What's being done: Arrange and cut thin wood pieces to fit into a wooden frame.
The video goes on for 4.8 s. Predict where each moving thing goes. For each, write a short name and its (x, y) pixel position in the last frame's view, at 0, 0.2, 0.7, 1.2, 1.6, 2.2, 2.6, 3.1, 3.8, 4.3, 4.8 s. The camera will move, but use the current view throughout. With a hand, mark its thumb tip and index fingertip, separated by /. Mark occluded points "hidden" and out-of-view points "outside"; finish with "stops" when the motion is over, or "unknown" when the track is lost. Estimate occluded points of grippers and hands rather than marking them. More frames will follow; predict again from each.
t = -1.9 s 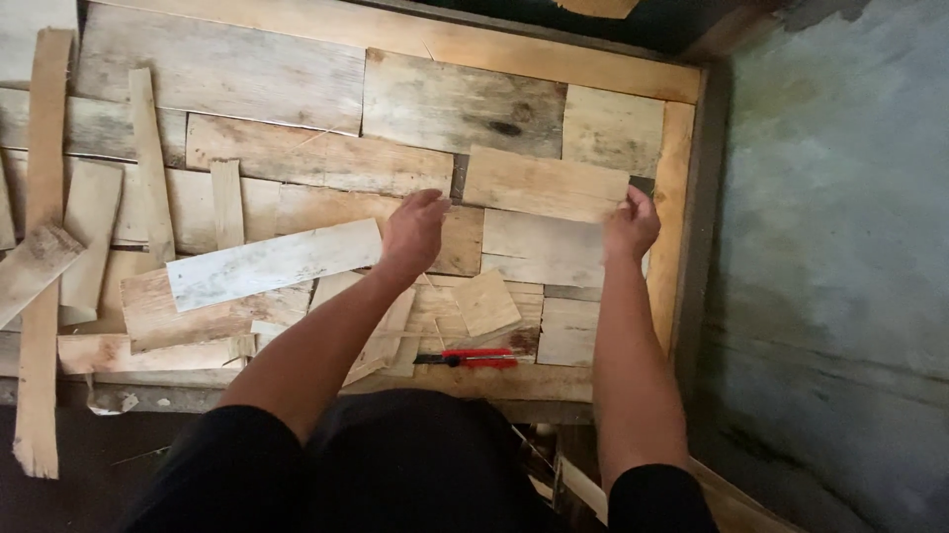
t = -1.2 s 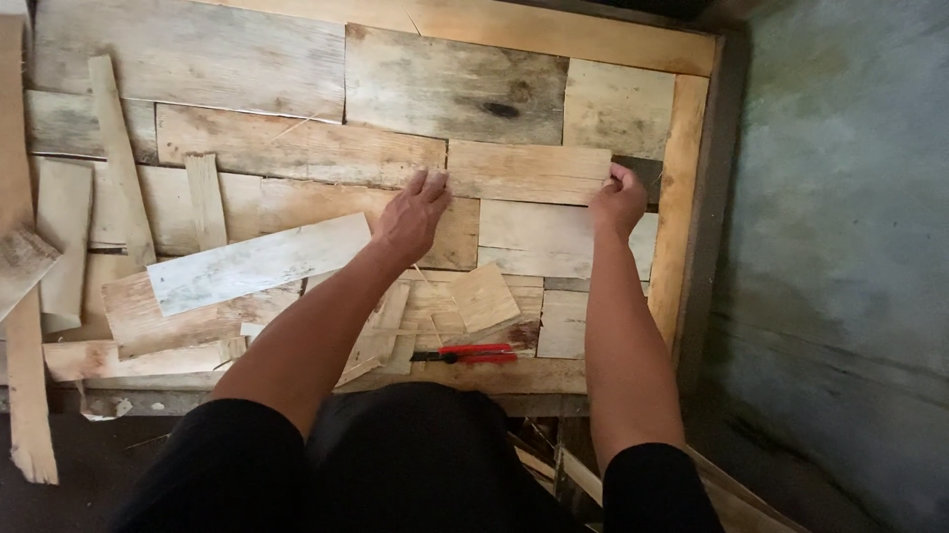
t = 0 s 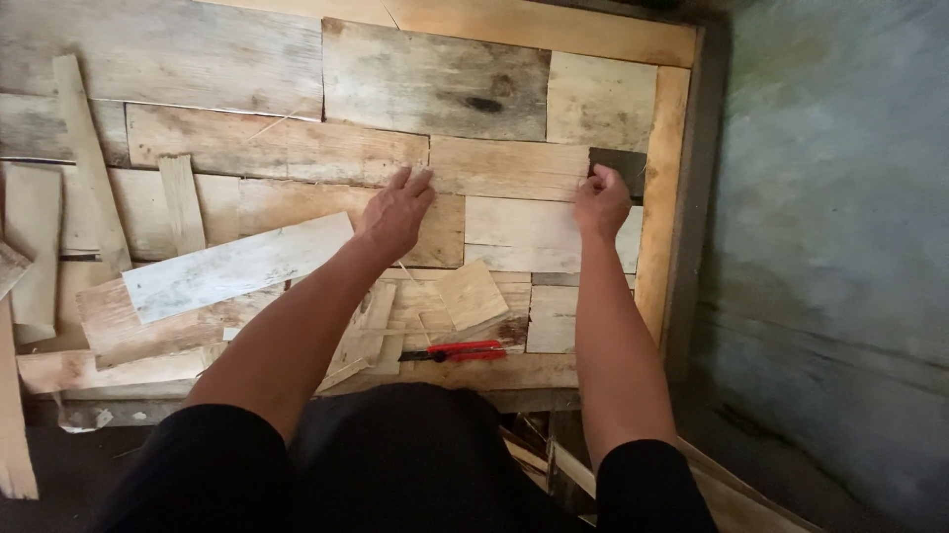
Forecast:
small square veneer piece: (470, 295) (470, 295) (470, 295) (470, 287) (477, 288) (402, 270) (384, 257) stops
wide beige veneer piece: (325, 299) (325, 299) (325, 299) (325, 299) (325, 299) (325, 299) (325, 299) (334, 321) (236, 338) (184, 300) (324, 323)
thin veneer sliver: hidden hidden hidden hidden (385, 305) (385, 305) (385, 305) (361, 325) (374, 330) hidden hidden
left hand: (406, 216)/(431, 190) (408, 214)/(433, 190) (317, 222)/(311, 200) (265, 307)/(257, 288) (192, 327)/(184, 322) (254, 366)/(259, 364) (276, 366)/(272, 361) (275, 354)/(281, 350) (143, 353)/(147, 346) (88, 361)/(87, 357) (235, 335)/(237, 328)
right hand: (591, 180)/(599, 167) (588, 186)/(598, 171) (557, 258)/(559, 252) (467, 317)/(500, 284) (495, 297)/(496, 292) (416, 297)/(417, 286) (380, 339)/(381, 323) (375, 349)/(375, 342) (423, 369)/(418, 351) (435, 369)/(431, 354) (439, 343)/(444, 323)

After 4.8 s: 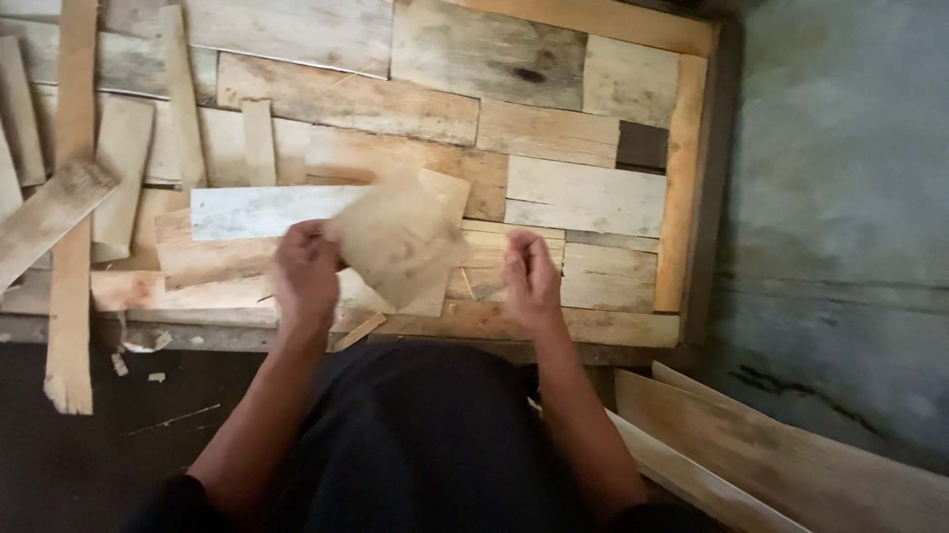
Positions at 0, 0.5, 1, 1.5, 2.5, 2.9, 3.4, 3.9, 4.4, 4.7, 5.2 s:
wide beige veneer piece: (394, 240) (516, 231) (657, 176) (652, 160) (528, 229) (483, 200) (468, 194) stops
red utility knife: (528, 262) (594, 237) (724, 183) (720, 157) (587, 167) (548, 203) (504, 181) (496, 181) (501, 182) (516, 189) (503, 208)
left hand: (328, 231)/(327, 228) (474, 205)/(469, 194) (523, 234)/(515, 223) (510, 235)/(499, 231) (516, 217)/(515, 205) (469, 195)/(459, 186) (480, 241)/(485, 200) (470, 233)/(482, 196) (470, 229)/(482, 198) (469, 229)/(481, 197) (478, 230)/(484, 198)
right hand: (502, 254)/(504, 240) (563, 228)/(569, 218) (703, 180)/(709, 172) (696, 156)/(702, 150) (555, 193)/(556, 186) (528, 200)/(541, 169) (499, 201)/(508, 170) (497, 199)/(501, 167) (502, 204)/(505, 175) (517, 210)/(526, 178) (508, 229)/(510, 197)

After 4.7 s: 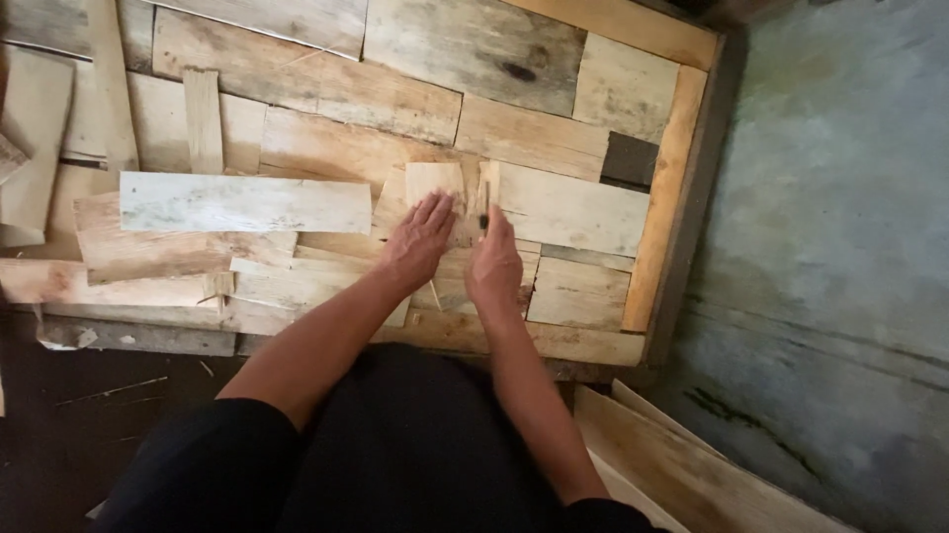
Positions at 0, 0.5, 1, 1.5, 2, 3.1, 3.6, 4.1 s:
wide beige veneer piece: (434, 195) (436, 196) (436, 194) (436, 196) (434, 195) (438, 216) (411, 201) (427, 212)
red utility knife: (485, 222) (470, 236) (470, 249) (470, 265) (468, 279) (506, 239) (501, 284) (458, 278)
narrow veneer offcut: (488, 190) (488, 190) (488, 190) (488, 190) (488, 190) (491, 223) hidden hidden
left hand: (433, 243)/(450, 209) (443, 245)/(453, 211) (447, 244)/(453, 212) (437, 244)/(451, 209) (433, 245)/(450, 214) (421, 230)/(429, 169) (378, 159)/(373, 127) (405, 154)/(396, 121)
right hand: (486, 234)/(498, 201) (475, 250)/(480, 216) (480, 269)/(477, 235) (481, 280)/(477, 249) (476, 296)/(475, 266) (476, 253)/(507, 243) (494, 268)/(497, 267) (451, 287)/(459, 262)

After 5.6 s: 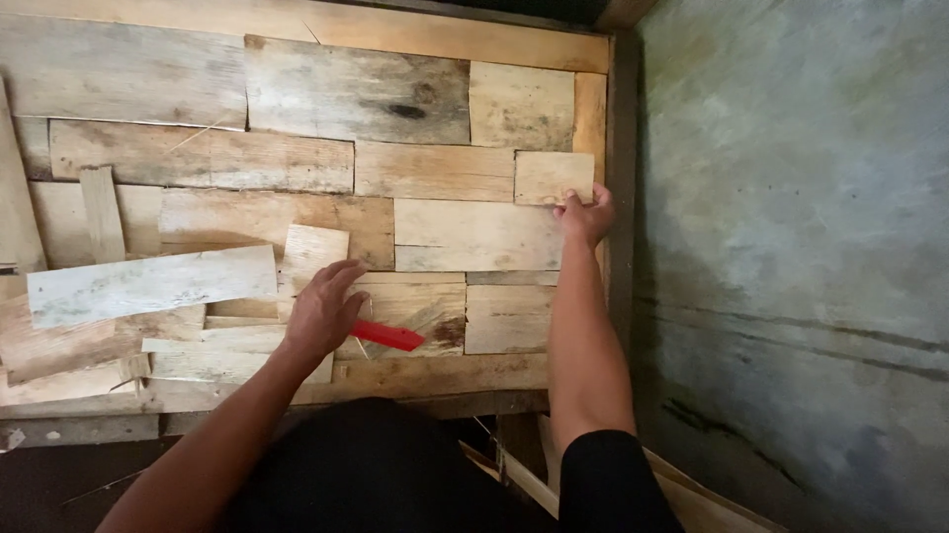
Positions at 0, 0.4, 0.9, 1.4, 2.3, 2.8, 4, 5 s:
red utility knife: (381, 333) (381, 333) (381, 333) (342, 335) (469, 306) (612, 219) (581, 184) (586, 219)
left hand: (364, 295)/(362, 269) (362, 297)/(359, 272) (347, 299)/(344, 272) (261, 297)/(257, 280) (378, 252)/(376, 234) (537, 239)/(552, 202) stops
right hand: (569, 191)/(587, 183) (567, 188)/(586, 184) (580, 194)/(603, 191) (351, 359)/(353, 326) (459, 317)/(470, 295) (602, 228)/(614, 205) (581, 202)/(582, 170) (586, 234)/(587, 209)

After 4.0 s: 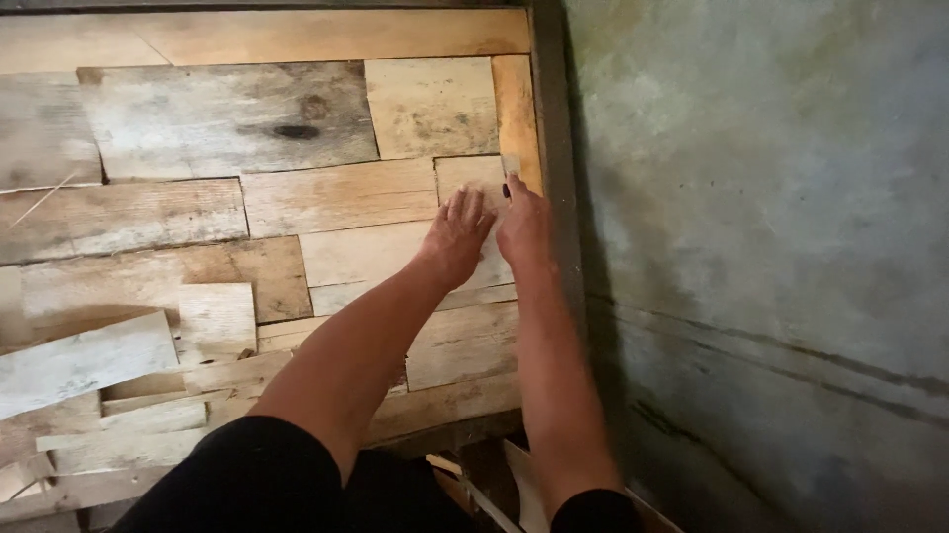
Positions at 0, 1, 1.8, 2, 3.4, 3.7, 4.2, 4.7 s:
small square veneer piece: (216, 321) (216, 321) (216, 321) (216, 321) (183, 300) (142, 326) (143, 340) (172, 330)
wide beige veneer piece: (473, 182) (475, 184) (477, 181) (483, 175) (321, 261) (287, 269) (184, 303) (186, 301)
red utility knife: (507, 191) (511, 233) (531, 184) (528, 167) (384, 251) (346, 252) (259, 264) (204, 319)
left hand: (481, 258)/(492, 210) (479, 256)/(489, 209) (475, 254)/(484, 201) (473, 259)/(458, 203) (228, 311)/(235, 275) (192, 330)/(185, 293) (184, 351)/(184, 347) (235, 327)/(239, 287)
right hand: (514, 208)/(511, 171) (516, 247)/(517, 218) (525, 197)/(534, 192) (526, 180)/(536, 173) (375, 256)/(386, 256) (340, 257)/(351, 257) (262, 271)/(279, 259) (232, 326)/(227, 278)

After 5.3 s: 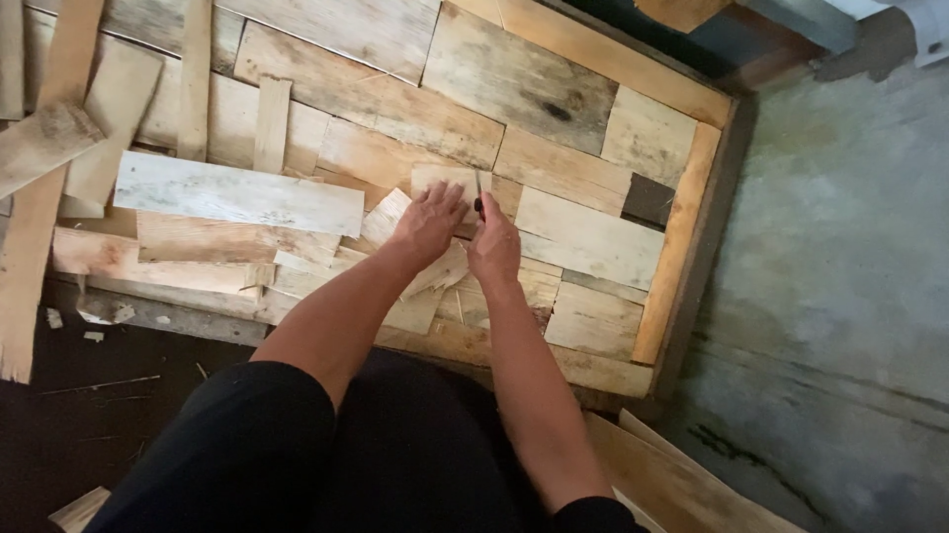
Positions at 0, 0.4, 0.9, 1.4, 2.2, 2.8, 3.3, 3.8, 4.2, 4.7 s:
red utility knife: (480, 207) (480, 208) (481, 208) (481, 197) (484, 223) (484, 237) (482, 248) (479, 195) (481, 190) (481, 221)
left hand: (448, 228)/(463, 200) (442, 227)/(462, 198) (448, 229)/(463, 202) (450, 232)/(466, 212) (451, 229)/(466, 210) (445, 229)/(471, 213) (444, 231)/(466, 213) (450, 249)/(474, 209) stops
right hand: (484, 221)/(486, 190) (483, 222)/(486, 190) (484, 219)/(487, 188) (483, 219)/(481, 198) (492, 236)/(486, 208) (492, 255)/(486, 222) (493, 264)/(487, 235) (481, 212)/(487, 181) (485, 208)/(488, 178) (490, 243)/(490, 212)

